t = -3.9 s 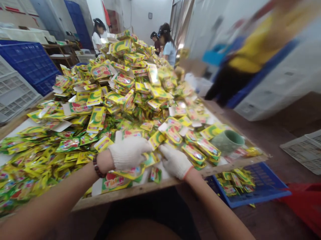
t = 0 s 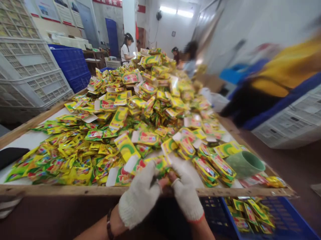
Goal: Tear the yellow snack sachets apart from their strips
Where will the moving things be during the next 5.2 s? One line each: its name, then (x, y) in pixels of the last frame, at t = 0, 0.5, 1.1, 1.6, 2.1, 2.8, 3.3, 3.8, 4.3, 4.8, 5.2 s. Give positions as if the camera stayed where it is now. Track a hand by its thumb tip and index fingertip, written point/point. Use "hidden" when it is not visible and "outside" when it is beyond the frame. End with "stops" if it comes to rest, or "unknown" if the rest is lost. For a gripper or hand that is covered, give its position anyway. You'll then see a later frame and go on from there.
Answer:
yellow watermelon-print snack box: (154, 165) (140, 171) (167, 158) (167, 158) (167, 157) (165, 170) (166, 167) (167, 166) (169, 164) (166, 169) (166, 170)
small bunch of yellow-green sachets: (171, 177) (149, 177) (168, 173) (167, 182) (157, 184) (174, 171) (175, 168) (175, 167) hidden hidden hidden
left hand: (160, 178)/(160, 171) (134, 172)/(135, 175) (169, 175)/(161, 144) unknown
right hand: (167, 168)/(162, 162) (149, 171)/(141, 170) (170, 162)/(161, 158) (172, 173)/(165, 176) (163, 182)/(154, 180) (176, 163)/(174, 166) (174, 163)/(173, 160) (177, 167)/(172, 163) (171, 168)/(169, 167) (171, 164)/(171, 160) (173, 165)/(171, 162)

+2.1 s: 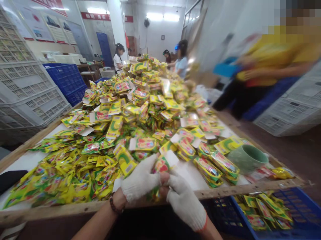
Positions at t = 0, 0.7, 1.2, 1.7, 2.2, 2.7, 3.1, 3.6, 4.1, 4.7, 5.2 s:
yellow watermelon-print snack box: (162, 164) (162, 178) (163, 174) (165, 174) (166, 170) (164, 177) (165, 178) (163, 179) (163, 178) (165, 178) (203, 168)
small bunch of yellow-green sachets: (156, 193) (174, 176) (174, 173) (175, 172) hidden hidden hidden hidden hidden hidden hidden
left hand: (166, 174)/(165, 161) (156, 182)/(161, 168) (160, 178)/(162, 167) (158, 178)/(163, 166) (165, 174)/(165, 160) (161, 172)/(158, 164) (165, 169)/(165, 163) (162, 167)/(163, 169) (157, 179)/(164, 174) (159, 172)/(162, 169) (164, 173)/(168, 171)
right hand: (163, 190)/(154, 188) (175, 167)/(174, 171) (173, 168)/(172, 165) (177, 172)/(171, 167) (170, 173)/(168, 173) (170, 169)/(171, 164) (172, 169)/(170, 167) (168, 168)/(166, 170) (172, 177)/(164, 172) (175, 170)/(167, 166) (208, 160)/(204, 157)

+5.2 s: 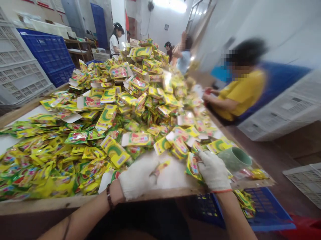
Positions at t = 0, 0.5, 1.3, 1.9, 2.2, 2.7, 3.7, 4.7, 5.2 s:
yellow watermelon-print snack box: (160, 168) (154, 175) (154, 175) (154, 175) hidden hidden (155, 175) (158, 173) (160, 171)
small bunch of yellow-green sachets: hidden hidden (148, 140) (155, 144) (139, 167) (136, 169) (166, 153) (171, 167) (172, 165)
left hand: (157, 170)/(161, 168) (143, 147)/(146, 142) (121, 145)/(117, 153) (87, 182)/(90, 182) (87, 164)/(77, 170) (135, 172)/(127, 166) (159, 158)/(158, 160) (158, 174)/(158, 167) (155, 174)/(157, 162)
right hand: (200, 159)/(196, 156) (190, 156)/(188, 153) (149, 145)/(148, 135) (154, 145)/(152, 139) (139, 167)/(139, 160) (139, 171)/(136, 165) (164, 156)/(162, 152) (169, 164)/(169, 166) (171, 162)/(169, 162)

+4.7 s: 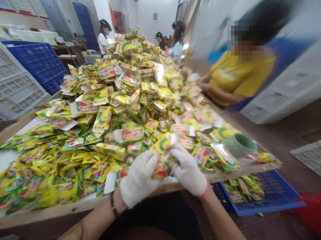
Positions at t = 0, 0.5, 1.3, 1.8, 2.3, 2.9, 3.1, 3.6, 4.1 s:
left hand: (159, 171)/(158, 164) (157, 170)/(157, 159) (155, 172)/(159, 160) (158, 166)/(157, 154) (150, 168)/(151, 158) (151, 163)/(155, 166) (154, 163)/(155, 167) (151, 167)/(156, 168) (147, 174)/(158, 170)
right hand: (169, 160)/(169, 162) (171, 157)/(169, 157) (171, 164)/(168, 168) (160, 168)/(159, 172) (164, 162)/(163, 157) (163, 163)/(161, 163) (161, 161)/(161, 166) (164, 166)/(159, 166) (166, 174)/(158, 164)

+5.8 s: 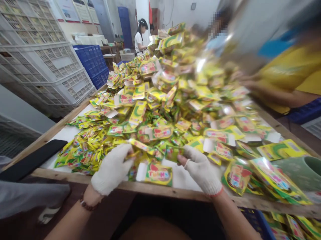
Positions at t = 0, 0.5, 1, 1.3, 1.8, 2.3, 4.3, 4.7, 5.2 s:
yellow snack box with white flap: (158, 175) (158, 175) (158, 175) (167, 169) (180, 154) (177, 162) (187, 172) stops
small bunch of yellow-green sachets: (173, 153) (169, 160) (185, 158) (194, 152) (198, 162) (200, 164) hidden hidden hidden
left hand: (132, 155)/(132, 155) (161, 158)/(157, 159) (167, 162)/(167, 165) (165, 168)/(162, 166) (169, 153)/(163, 146) (171, 166)/(171, 151) (176, 160)/(172, 161) (175, 160)/(175, 163) (168, 168)/(176, 167)
right hand: (178, 155)/(178, 158) (173, 163)/(171, 162) (182, 154)/(178, 147) (191, 154)/(189, 152) (195, 159)/(190, 160) (200, 157)/(194, 161) (184, 162)/(182, 159) (184, 161)/(183, 164) (186, 170)/(179, 170)

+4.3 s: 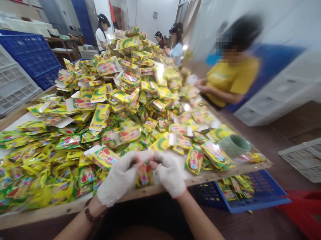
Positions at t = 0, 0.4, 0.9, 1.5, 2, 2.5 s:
yellow snack box with white flap: (144, 171) (143, 175) (144, 174) (162, 165) hidden hidden
left hand: (142, 162)/(140, 164) (141, 162)/(143, 165) (135, 171)/(143, 169) (135, 155)/(136, 155) (122, 149)/(123, 147) (70, 158)/(68, 167)
right hand: (151, 162)/(150, 159) (149, 160)/(149, 164) (152, 168)/(146, 170) (163, 150)/(163, 156) (148, 144)/(147, 137) (143, 143)/(143, 139)

